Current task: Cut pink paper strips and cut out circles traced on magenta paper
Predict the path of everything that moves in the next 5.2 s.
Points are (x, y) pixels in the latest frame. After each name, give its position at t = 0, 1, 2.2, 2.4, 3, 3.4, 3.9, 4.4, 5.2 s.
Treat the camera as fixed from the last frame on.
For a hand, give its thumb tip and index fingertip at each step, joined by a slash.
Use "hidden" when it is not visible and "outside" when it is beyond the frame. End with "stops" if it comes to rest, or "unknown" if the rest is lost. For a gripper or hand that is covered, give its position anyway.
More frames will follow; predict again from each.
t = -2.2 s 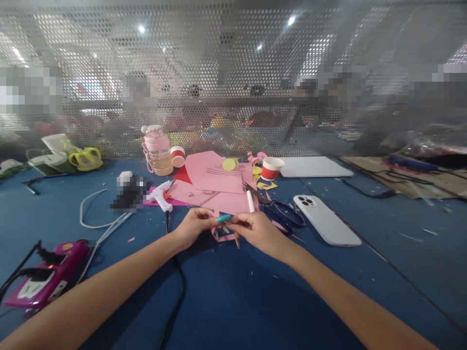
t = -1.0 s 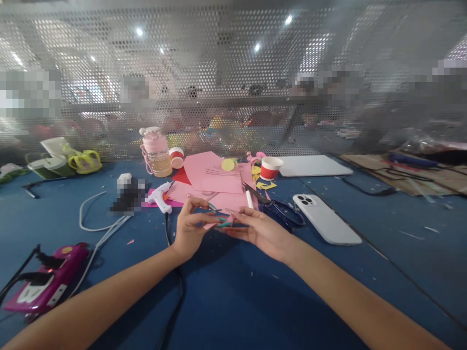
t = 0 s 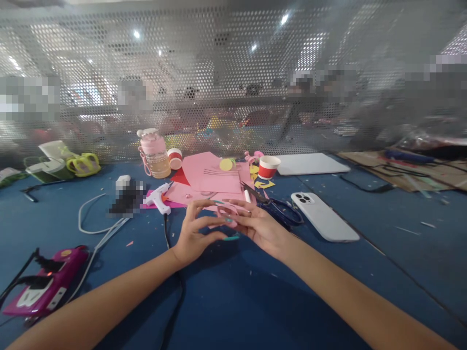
long pink paper strip: (227, 212) (219, 214) (230, 217) (232, 216) (228, 205) (231, 208) (225, 218) (225, 222) (228, 222)
left hand: (227, 237)/(225, 219) (225, 218)/(218, 225) (222, 218)/(220, 217) (215, 209)/(213, 220) (203, 198)/(207, 199) (209, 204)/(209, 211) (221, 222)/(220, 223) (226, 224)/(221, 226) (228, 228)/(220, 228)
right hand: (230, 216)/(231, 201) (245, 198)/(236, 200) (235, 209)/(245, 221) (235, 206)/(244, 218) (235, 203)/(241, 216) (239, 200)/(247, 208) (231, 209)/(236, 218) (227, 214)/(236, 227) (226, 214)/(234, 226)

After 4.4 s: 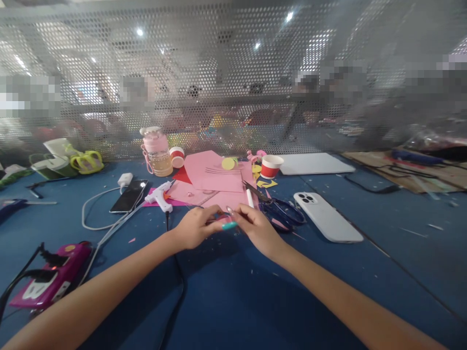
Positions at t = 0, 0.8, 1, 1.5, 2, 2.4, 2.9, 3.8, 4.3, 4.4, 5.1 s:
long pink paper strip: (226, 220) (230, 220) (228, 223) (228, 221) (227, 222) (230, 224) (227, 225) (228, 216) (226, 218) (225, 219) (226, 210)
left hand: (227, 222)/(222, 224) (230, 226)/(221, 226) (229, 227)/(221, 228) (229, 228)/(222, 230) (233, 227)/(224, 229) (230, 221)/(229, 231) (231, 233)/(232, 232) (221, 212)/(221, 223) (220, 213)/(214, 225) (221, 212)/(216, 223) (224, 205)/(219, 217)
right hand: (228, 212)/(238, 225) (227, 212)/(236, 225) (227, 215)/(233, 226) (229, 212)/(234, 225) (229, 217)/(238, 227) (229, 215)/(235, 226) (229, 216)/(232, 228) (232, 213)/(241, 224) (231, 211)/(242, 225) (231, 211)/(240, 225) (226, 214)/(226, 209)

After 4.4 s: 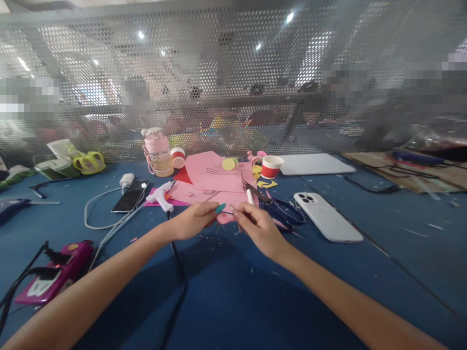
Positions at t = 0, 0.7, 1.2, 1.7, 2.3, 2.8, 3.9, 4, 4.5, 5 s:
long pink paper strip: (225, 218) (227, 209) (227, 228) (262, 258) (241, 233) (240, 228) (239, 229) (240, 229) (245, 238) (253, 242)
left hand: (221, 212)/(216, 222) (224, 204)/(219, 217) (212, 197)/(212, 203) (229, 213)/(220, 227) (215, 202)/(208, 217) (209, 198)/(205, 212) (214, 199)/(207, 213) (214, 199)/(209, 213) (213, 205)/(209, 216) (213, 216)/(212, 216)
right hand: (231, 210)/(240, 224) (226, 213)/(226, 208) (233, 205)/(237, 217) (219, 230)/(230, 234) (213, 211)/(222, 220) (210, 205)/(215, 208) (219, 192)/(212, 208) (213, 196)/(213, 209) (208, 209)/(213, 212) (219, 214)/(216, 219)

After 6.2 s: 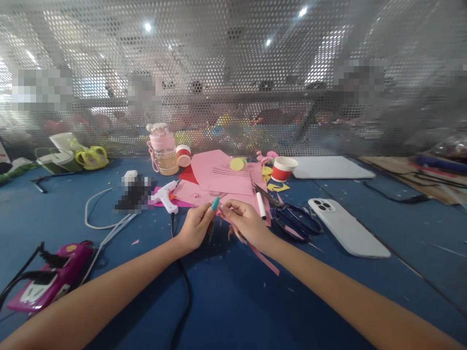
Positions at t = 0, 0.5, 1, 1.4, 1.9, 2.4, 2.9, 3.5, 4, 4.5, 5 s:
long pink paper strip: (254, 249) (255, 253) (254, 253) (257, 255) (220, 215) (220, 214) (220, 211) (220, 213) (225, 222) (243, 259) (252, 252)
left hand: (218, 204)/(213, 220) (218, 205)/(211, 222) (220, 208)/(217, 221) (220, 211)/(221, 211) (211, 203)/(209, 216) (216, 205)/(214, 205) (216, 206)/(218, 203) (212, 204)/(214, 204) (214, 205)/(213, 207) (227, 220)/(217, 210) (228, 218)/(223, 222)
right hand: (219, 204)/(221, 214) (218, 203)/(224, 215) (217, 207)/(224, 214) (218, 207)/(223, 215) (219, 209)/(221, 222) (220, 208)/(223, 221) (221, 209)/(225, 220) (222, 209)/(224, 222) (227, 206)/(231, 222) (219, 207)/(224, 226) (220, 208)/(225, 223)

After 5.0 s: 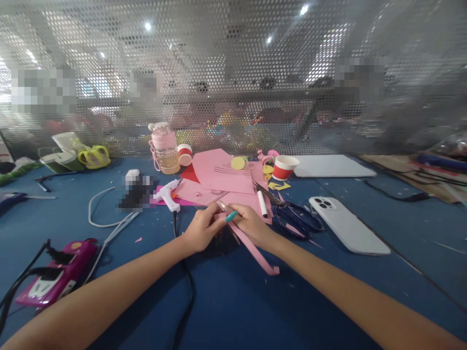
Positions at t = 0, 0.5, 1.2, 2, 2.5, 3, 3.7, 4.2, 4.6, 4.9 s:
long pink paper strip: (253, 249) (262, 266) (266, 263) (270, 260) (262, 254) (222, 212) (223, 215) (261, 246) stops
left hand: (229, 216)/(225, 220) (228, 218)/(224, 221) (230, 223)/(221, 225) (228, 221)/(223, 218) (217, 209)/(214, 215) (224, 213)/(223, 196) (218, 203)/(218, 199) (222, 207)/(219, 198) (222, 207)/(222, 204) (220, 208)/(222, 206)
right hand: (222, 206)/(226, 220) (221, 207)/(226, 222) (220, 210)/(226, 221) (220, 209)/(226, 220) (223, 204)/(230, 225) (228, 211)/(228, 223) (218, 212)/(230, 223) (219, 213)/(231, 220) stops

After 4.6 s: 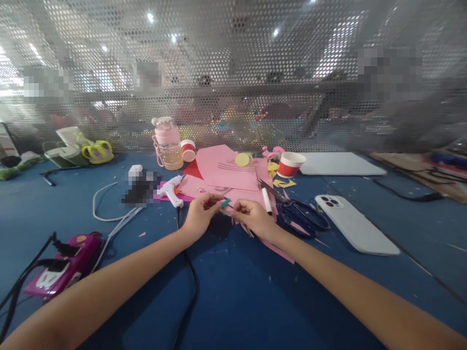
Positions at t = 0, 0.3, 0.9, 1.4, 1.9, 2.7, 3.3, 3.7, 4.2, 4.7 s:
left hand: (225, 203)/(225, 200) (224, 204)/(225, 202) (225, 202)/(224, 204) (225, 200)/(221, 207) (219, 194)/(220, 204) (226, 202)/(225, 203) (225, 199)/(219, 208) (228, 205)/(227, 205) (228, 202)/(222, 208) (226, 202)/(222, 205)

